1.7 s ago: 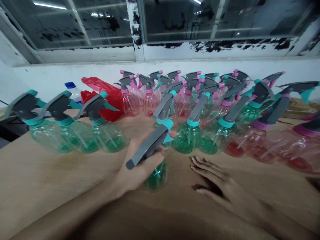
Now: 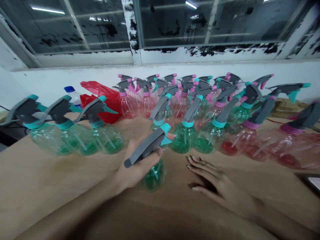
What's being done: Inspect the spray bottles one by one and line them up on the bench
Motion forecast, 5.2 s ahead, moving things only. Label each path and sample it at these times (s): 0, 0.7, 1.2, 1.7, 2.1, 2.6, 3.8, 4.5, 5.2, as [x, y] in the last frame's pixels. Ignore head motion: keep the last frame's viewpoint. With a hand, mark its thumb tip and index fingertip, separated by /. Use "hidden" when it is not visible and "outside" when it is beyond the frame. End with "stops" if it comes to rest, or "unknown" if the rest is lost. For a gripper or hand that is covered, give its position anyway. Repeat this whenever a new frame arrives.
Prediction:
green spray bottle with grey and teal trigger: [151, 160] [151, 160] [124, 161] [129, 150] [133, 141] [134, 134] [130, 129] stops
green spray bottle with grey and teal trigger: [158, 123] [158, 123] [158, 123] [158, 123] [158, 123] [158, 123] [160, 129] [156, 157] [155, 205]
left hand: [163, 149]/[170, 136] [156, 146]/[160, 149] [136, 152]/[140, 149] [135, 146]/[135, 132] [105, 185]/[109, 168] [113, 180]/[121, 168] [134, 169]/[142, 163] [147, 165]/[142, 143] [167, 186]/[178, 160]
right hand: [197, 187]/[188, 166] [196, 188]/[188, 167] [182, 184]/[176, 168] [124, 168]/[139, 146] [124, 157]/[143, 136] [126, 146]/[143, 127] [154, 136]/[165, 124] [151, 170]/[164, 155] [179, 212]/[178, 172]

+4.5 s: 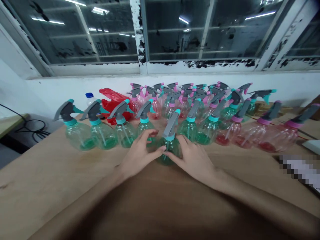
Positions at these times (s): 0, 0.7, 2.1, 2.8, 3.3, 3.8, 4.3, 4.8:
green spray bottle with grey and teal trigger: [170, 142] [177, 165] [186, 151] stops
left hand: [164, 147]/[158, 133] [183, 154]/[188, 138] [192, 148]/[203, 136] [190, 149]/[202, 140] [189, 147]/[198, 139] [191, 147]/[199, 137] stops
right hand: [167, 151]/[174, 142] [189, 181]/[186, 155] [199, 173]/[191, 155] stops

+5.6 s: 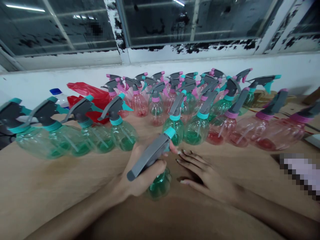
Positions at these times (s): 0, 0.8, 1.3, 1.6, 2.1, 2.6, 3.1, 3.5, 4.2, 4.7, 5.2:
left hand: [164, 161]/[175, 155] [166, 159]/[181, 144] [165, 159]/[181, 144] [166, 160]/[181, 143] [164, 160]/[180, 143] [166, 160]/[180, 152] [166, 159]/[172, 161] [168, 158]/[182, 147] [166, 158]/[180, 145] [166, 159]/[179, 148] [166, 159]/[180, 146]

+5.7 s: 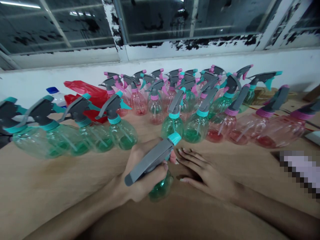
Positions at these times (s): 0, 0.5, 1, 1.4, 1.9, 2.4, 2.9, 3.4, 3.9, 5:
green spray bottle with grey and teal trigger: [157, 169] [158, 168] [159, 168] [158, 169] [159, 168] [158, 168] [157, 169] [159, 164] [160, 164] [138, 136]
left hand: [165, 165]/[173, 164] [164, 163]/[180, 151] [164, 163]/[179, 153] [164, 163]/[181, 149] [164, 163]/[181, 151] [165, 162]/[182, 150] [167, 161]/[174, 160] [167, 152]/[171, 152] [168, 151]/[172, 146] [119, 155]/[131, 140]
right hand: [185, 181]/[177, 159] [184, 180]/[177, 158] [185, 180]/[177, 159] [185, 181]/[177, 159] [184, 181]/[177, 159] [184, 180]/[177, 159] [184, 181]/[177, 159] [184, 180]/[177, 159] [182, 182]/[176, 160] [140, 140]/[152, 124]

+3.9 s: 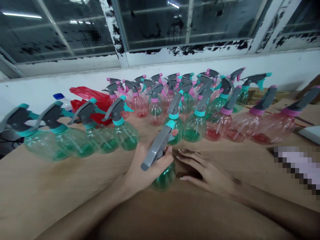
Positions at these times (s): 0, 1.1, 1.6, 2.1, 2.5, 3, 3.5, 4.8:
green spray bottle with grey and teal trigger: [162, 159] [142, 135] [149, 125] stops
green spray bottle with grey and teal trigger: [174, 120] [174, 120] [174, 120] [174, 120] [174, 120] [173, 125] [162, 162] [153, 164]
left hand: [169, 147]/[172, 143] [125, 150]/[135, 138] [132, 152]/[136, 143] [135, 150]/[139, 132] [144, 157]/[146, 140] [145, 162]/[148, 142] unknown
right hand: [183, 178]/[176, 157] [142, 140]/[153, 124] [142, 134]/[154, 122] [159, 142]/[161, 132] [174, 129]/[181, 117] [165, 133]/[179, 120] [151, 184]/[165, 155] [183, 169]/[176, 152]

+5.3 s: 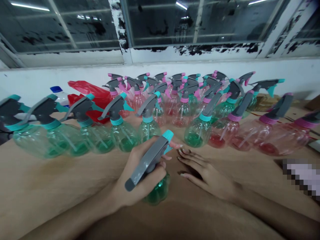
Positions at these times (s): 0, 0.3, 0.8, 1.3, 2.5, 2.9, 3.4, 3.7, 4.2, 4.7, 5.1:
left hand: [166, 168]/[179, 140] [166, 166]/[179, 146] [165, 162]/[175, 160] [165, 161]/[170, 156] [164, 158]/[173, 150] [165, 158]/[167, 157] [165, 160]/[175, 152] [164, 161]/[173, 155] [164, 159]/[170, 157] [164, 157]/[163, 157] [163, 156]/[162, 158]

